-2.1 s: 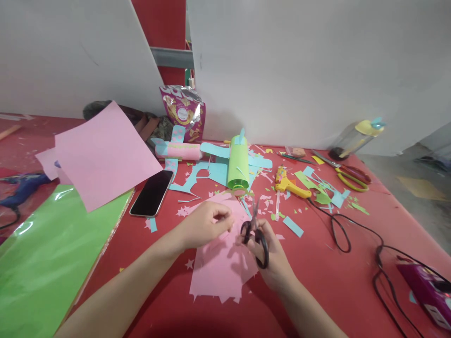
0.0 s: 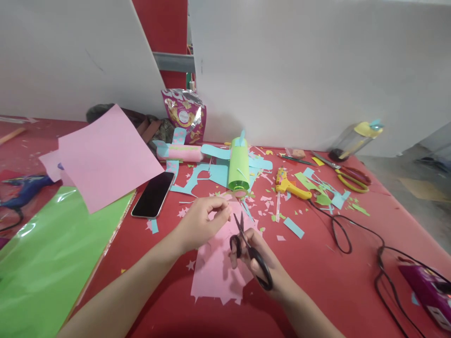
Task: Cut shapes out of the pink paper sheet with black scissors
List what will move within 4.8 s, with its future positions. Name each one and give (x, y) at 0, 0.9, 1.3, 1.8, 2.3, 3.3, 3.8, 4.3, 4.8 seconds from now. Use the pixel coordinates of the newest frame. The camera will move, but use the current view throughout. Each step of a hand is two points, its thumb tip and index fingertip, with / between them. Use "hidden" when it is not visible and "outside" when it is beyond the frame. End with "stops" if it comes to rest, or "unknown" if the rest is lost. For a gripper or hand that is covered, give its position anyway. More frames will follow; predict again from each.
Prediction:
black-handled scissors: (246, 245) (247, 242) (246, 242) (245, 242) (264, 219) (253, 212) (249, 226) (247, 233) (246, 234)
small pink paper cutout: (231, 206) (237, 216) (237, 215) (237, 211) (244, 220) (241, 220) (223, 197) (230, 205) (232, 208)
left hand: (231, 208)/(222, 223) (234, 218)/(230, 233) (234, 216)/(228, 231) (232, 214)/(226, 228) (239, 221)/(234, 236) (241, 221)/(231, 236) (222, 198)/(218, 210) (228, 208)/(223, 221) (230, 211)/(228, 223)
right hand: (254, 262)/(247, 251) (252, 256)/(247, 250) (250, 255)/(246, 250) (250, 253)/(246, 248) (246, 223)/(262, 219) (239, 226)/(254, 211) (252, 233)/(253, 228) (249, 245)/(247, 235) (254, 246)/(247, 237)

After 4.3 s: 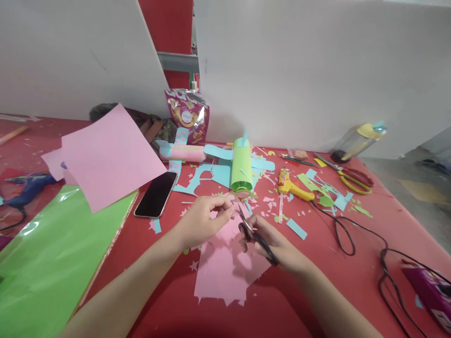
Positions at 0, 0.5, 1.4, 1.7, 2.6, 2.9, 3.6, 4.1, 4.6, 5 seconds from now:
black-handled scissors: (252, 234) (252, 235) (249, 235) (249, 235) (248, 235) (248, 236) (246, 235) (252, 228) (261, 224) (262, 224)
small pink paper cutout: (235, 206) (237, 209) (237, 210) (237, 210) (240, 208) (240, 209) (240, 210) (240, 214) (246, 232) (244, 232)
left hand: (233, 209)/(228, 222) (235, 212)/(232, 223) (232, 214)/(229, 226) (234, 213)/(227, 226) (235, 213)/(232, 227) (237, 212)/(233, 228) (237, 212)/(233, 228) (236, 217)/(233, 229) (241, 235)/(227, 240) (242, 230)/(235, 239)
right hand: (255, 246)/(252, 236) (260, 247)/(252, 238) (256, 241)/(252, 239) (255, 240)/(251, 240) (248, 237)/(248, 239) (246, 239)/(248, 239) (245, 240)/(247, 238) (252, 234)/(254, 229) (245, 235)/(259, 223) (245, 232)/(259, 224)

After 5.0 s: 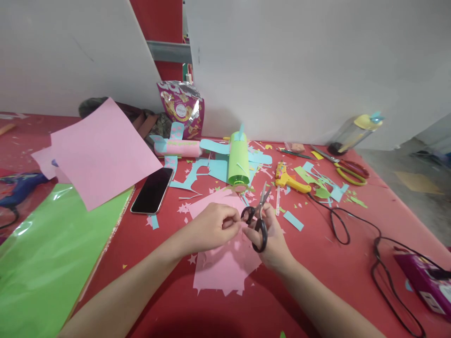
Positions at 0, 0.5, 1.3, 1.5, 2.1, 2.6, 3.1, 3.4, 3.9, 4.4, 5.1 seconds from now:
black-handled scissors: (259, 216) (268, 214) (246, 224) (242, 232) stops
small pink paper cutout: (241, 224) (249, 218) (226, 195) (228, 196) (231, 206) (232, 206) (232, 207) (232, 206) (229, 207) stops
left hand: (239, 223)/(232, 232) (246, 220)/(242, 233) (227, 199)/(224, 210) (227, 201)/(223, 213) (228, 208)/(225, 220) (229, 210)/(225, 220) (229, 209)/(225, 220) (228, 209)/(225, 221) (224, 211)/(221, 222) (221, 210)/(217, 222) (225, 209)/(219, 221)
right hand: (242, 225)/(256, 216) (251, 218)/(266, 211) (239, 240)/(248, 223) (246, 246)/(242, 230) (250, 249)/(242, 232) (252, 248)/(241, 231) (255, 249)/(242, 232) (253, 248)/(242, 232) (250, 246)/(243, 233) (242, 243)/(242, 232) (246, 243)/(242, 230)

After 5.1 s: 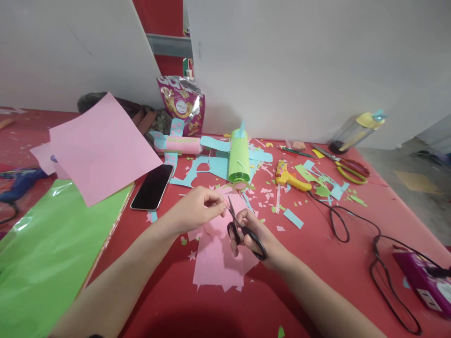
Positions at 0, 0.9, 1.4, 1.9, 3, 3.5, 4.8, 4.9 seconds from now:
small pink paper cutout: (227, 203) (227, 205) (227, 204) (230, 204) (235, 202) stops
left hand: (225, 206)/(220, 218) (222, 210)/(215, 219) (225, 207)/(217, 218) (228, 207)/(224, 219) (235, 204)/(235, 219) (235, 205)/(236, 219) stops
right hand: (247, 239)/(242, 227) (247, 238)/(242, 229) (244, 235)/(242, 229) (247, 234)/(243, 227) (249, 231)/(244, 225) (249, 229)/(245, 226) (245, 230)/(245, 227) (245, 230)/(245, 227)

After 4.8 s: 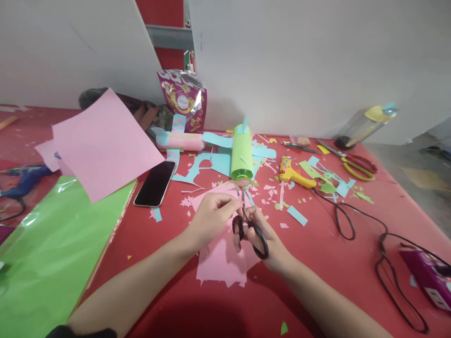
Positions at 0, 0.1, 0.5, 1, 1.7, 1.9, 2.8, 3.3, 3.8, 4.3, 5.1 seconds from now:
black-handled scissors: (247, 223) (247, 223) (247, 223) (247, 224) (245, 223) (245, 222) (261, 216) (266, 213) (268, 212) (250, 217) (245, 223)
small pink paper cutout: (240, 201) (240, 201) (241, 202) (241, 202) (239, 202) (237, 203) (242, 226) (240, 216) (248, 217) (236, 195) (237, 197)
left hand: (241, 202)/(241, 218) (241, 202)/(241, 219) (242, 203)/(240, 219) (240, 203)/(239, 219) (237, 203)/(235, 219) (235, 205)/(231, 219) (238, 226)/(230, 237) (233, 212)/(234, 222) (249, 216)/(241, 229) (234, 196)/(230, 208) (233, 200)/(231, 212)
right hand: (249, 228)/(248, 224) (249, 228)/(249, 224) (250, 228)/(248, 224) (248, 228)/(248, 223) (247, 231)/(248, 225) (247, 229)/(251, 227) (243, 228)/(258, 217) (248, 223)/(263, 215) (250, 218)/(267, 214) (249, 225)/(254, 222) (252, 237)/(247, 229)

